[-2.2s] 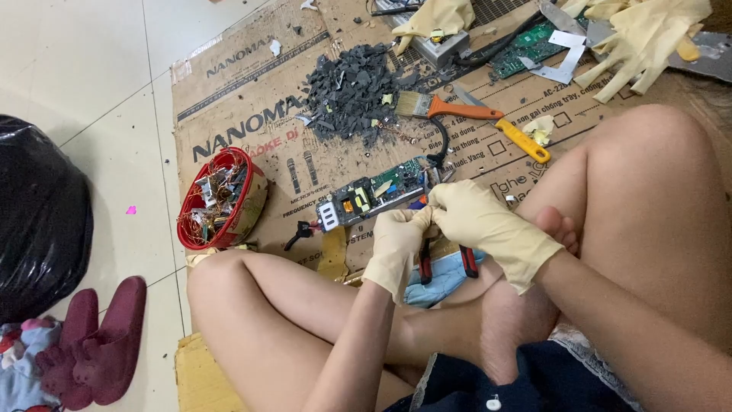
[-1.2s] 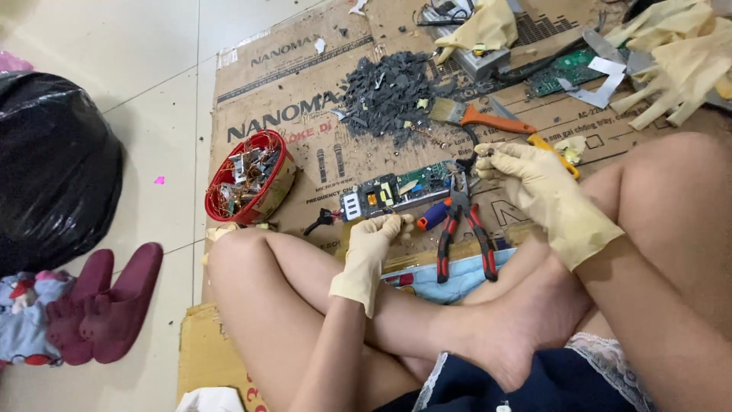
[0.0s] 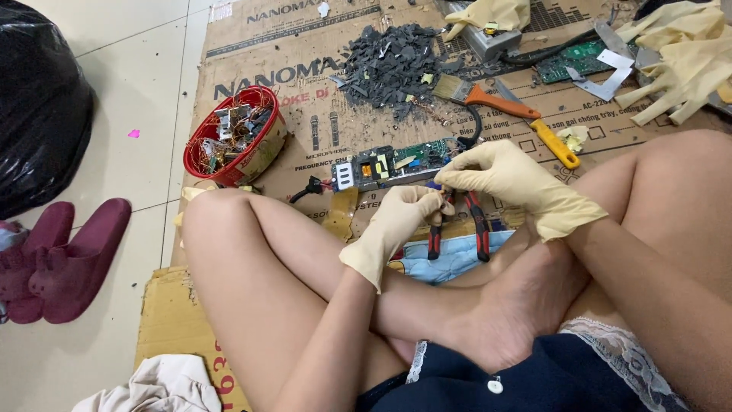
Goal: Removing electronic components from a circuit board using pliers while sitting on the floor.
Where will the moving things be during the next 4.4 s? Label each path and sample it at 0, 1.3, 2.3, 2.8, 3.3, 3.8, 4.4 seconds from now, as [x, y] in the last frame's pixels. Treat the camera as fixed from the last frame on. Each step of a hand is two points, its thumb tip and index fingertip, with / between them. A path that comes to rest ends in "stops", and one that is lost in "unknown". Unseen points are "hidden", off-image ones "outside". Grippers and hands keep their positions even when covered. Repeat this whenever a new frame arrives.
small copper wire coil: [441, 191] [460, 176] [440, 172] [443, 175] [457, 180] [454, 185] [429, 168]
left hand: [442, 201]/[450, 203] [463, 188]/[465, 181] [440, 177]/[451, 185] [442, 182]/[446, 181] [454, 186]/[469, 188] [447, 191]/[461, 196] [418, 162]/[437, 167]
right hand: [444, 186]/[442, 183] [487, 117]/[476, 130] [444, 175]/[447, 166] [449, 176]/[455, 170] [467, 184]/[461, 182] [473, 181]/[463, 181] [511, 131]/[508, 79]

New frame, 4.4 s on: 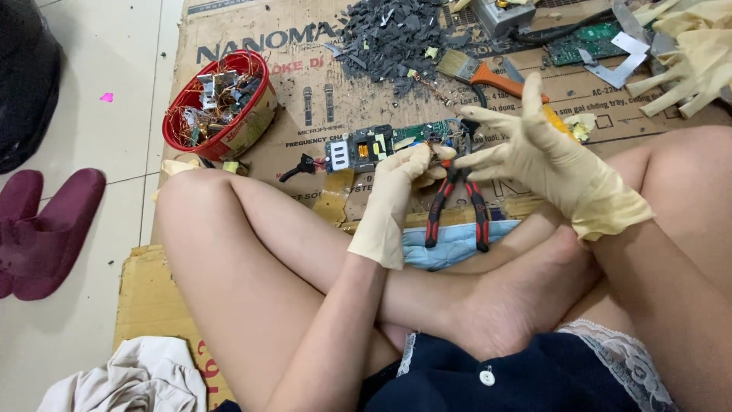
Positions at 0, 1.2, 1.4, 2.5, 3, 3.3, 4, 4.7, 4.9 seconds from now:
small copper wire coil: [435, 152] [482, 191] [484, 209] [464, 155] [452, 158] [459, 151] [462, 170] [497, 182] [471, 180]
left hand: [424, 145]/[444, 152] [469, 193]/[494, 200] [473, 214]/[489, 215] [461, 165]/[458, 163] [444, 171]/[443, 177] [446, 155]/[461, 150] [462, 183]/[464, 182] [491, 185]/[499, 181] [474, 191]/[474, 190]
right hand: [536, 115]/[529, 57] [535, 127]/[446, 122] [546, 125]/[458, 112] [479, 119]/[470, 142] [456, 148]/[462, 147] [488, 129]/[481, 136] [464, 148]/[465, 155] [515, 109]/[511, 111] [514, 106]/[507, 116]

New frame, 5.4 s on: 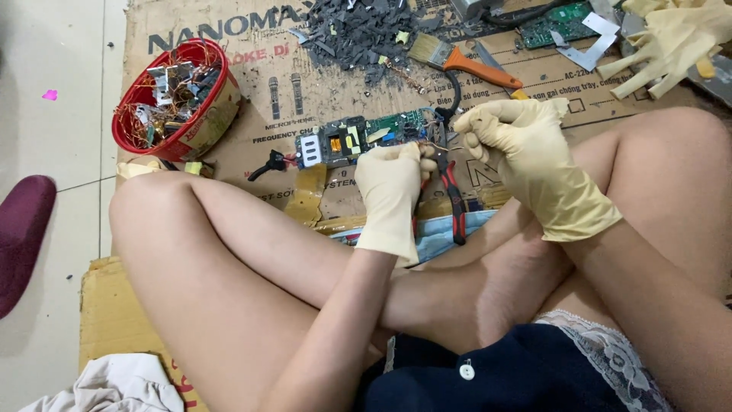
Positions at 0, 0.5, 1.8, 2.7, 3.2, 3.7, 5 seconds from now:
small copper wire coil: [427, 147] [444, 146] [434, 141] [439, 133] [446, 132] [437, 131] [441, 126]
left hand: [414, 149]/[426, 152] [442, 149]/[448, 141] [425, 151]/[431, 145] [439, 153]/[446, 141] [450, 141]/[436, 148] [425, 130]/[430, 145] [428, 124]/[439, 144]
right hand: [468, 111]/[460, 119] [485, 101]/[477, 105] [438, 126]/[441, 141] [446, 113]/[447, 124] [452, 127]/[454, 133] [448, 125]/[450, 136] [466, 108]/[466, 130]

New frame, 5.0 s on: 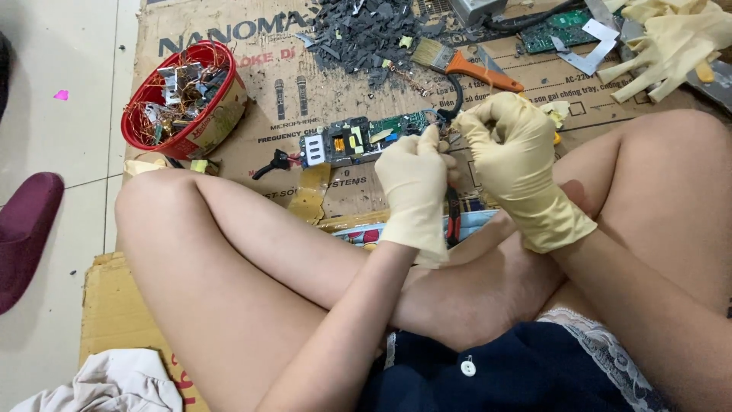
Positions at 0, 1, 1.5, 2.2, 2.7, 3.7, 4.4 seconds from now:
small copper wire coil: [444, 130] [441, 136] [442, 138] [447, 138] [445, 142] [449, 146] [431, 172]
left hand: [430, 128]/[441, 149] [439, 146]/[430, 154] [446, 150]/[440, 144] [448, 150]/[442, 137] [431, 138]/[443, 150] [446, 148]/[447, 144] [432, 189]/[437, 183]
right hand: [468, 113]/[468, 134] [447, 120]/[447, 114] [449, 135]/[449, 134] [456, 135]/[454, 138] [447, 144]/[447, 141] [448, 159]/[446, 160] [424, 160]/[432, 162]

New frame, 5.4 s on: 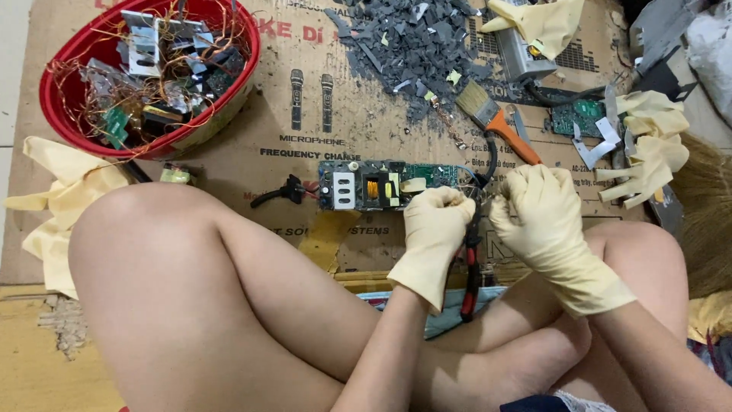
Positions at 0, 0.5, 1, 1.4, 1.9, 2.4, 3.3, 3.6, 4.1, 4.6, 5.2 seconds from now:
small copper wire coil: [475, 197] [438, 191] [423, 190] [475, 231] [513, 208] [514, 216] hidden hidden hidden hidden hidden
left hand: [472, 203]/[469, 199] [443, 201]/[441, 198] [413, 185]/[421, 184] [461, 228]/[463, 230] [455, 207]/[432, 182] [507, 215]/[494, 217] [547, 235]/[548, 254] [527, 253]/[532, 268] [485, 245]/[479, 269] [398, 184]/[412, 204] [412, 192]/[422, 207]
right hand: [506, 196]/[507, 199] [527, 215]/[535, 203] [535, 191]/[529, 192] [500, 234]/[491, 229] [558, 195]/[541, 184] [570, 192]/[552, 189] [659, 218]/[631, 230] [647, 207]/[632, 220] [589, 185]/[575, 190] [544, 228]/[525, 228] [574, 232]/[539, 251]

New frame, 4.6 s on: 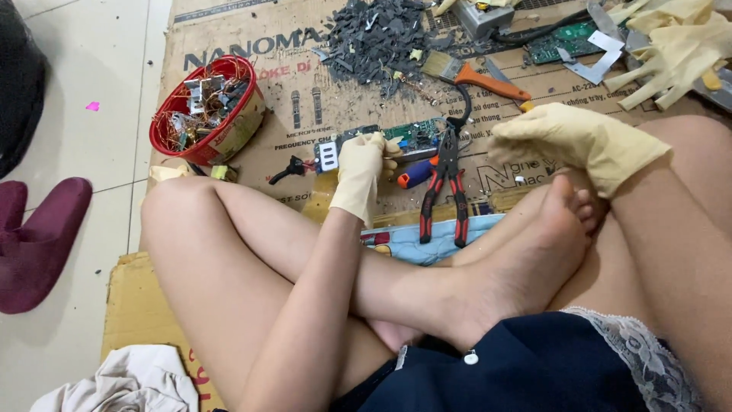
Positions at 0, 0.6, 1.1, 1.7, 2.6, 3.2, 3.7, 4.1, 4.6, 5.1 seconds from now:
left hand: [376, 134]/[392, 147] [387, 137]/[401, 148] [390, 140]/[404, 150] [391, 142]/[404, 153] [394, 145]/[408, 156] [394, 137]/[409, 148] [395, 136]/[408, 148] [395, 138]/[407, 149] [395, 137]/[408, 150] [395, 136]/[402, 143]
right hand: [505, 130]/[493, 138] [508, 117]/[489, 146] [510, 132]/[501, 161] [552, 125]/[566, 182] [488, 140]/[486, 151] [501, 140]/[528, 144] [489, 172]/[505, 192] [511, 205]/[504, 216] [510, 162]/[491, 160] [516, 195]/[489, 203]

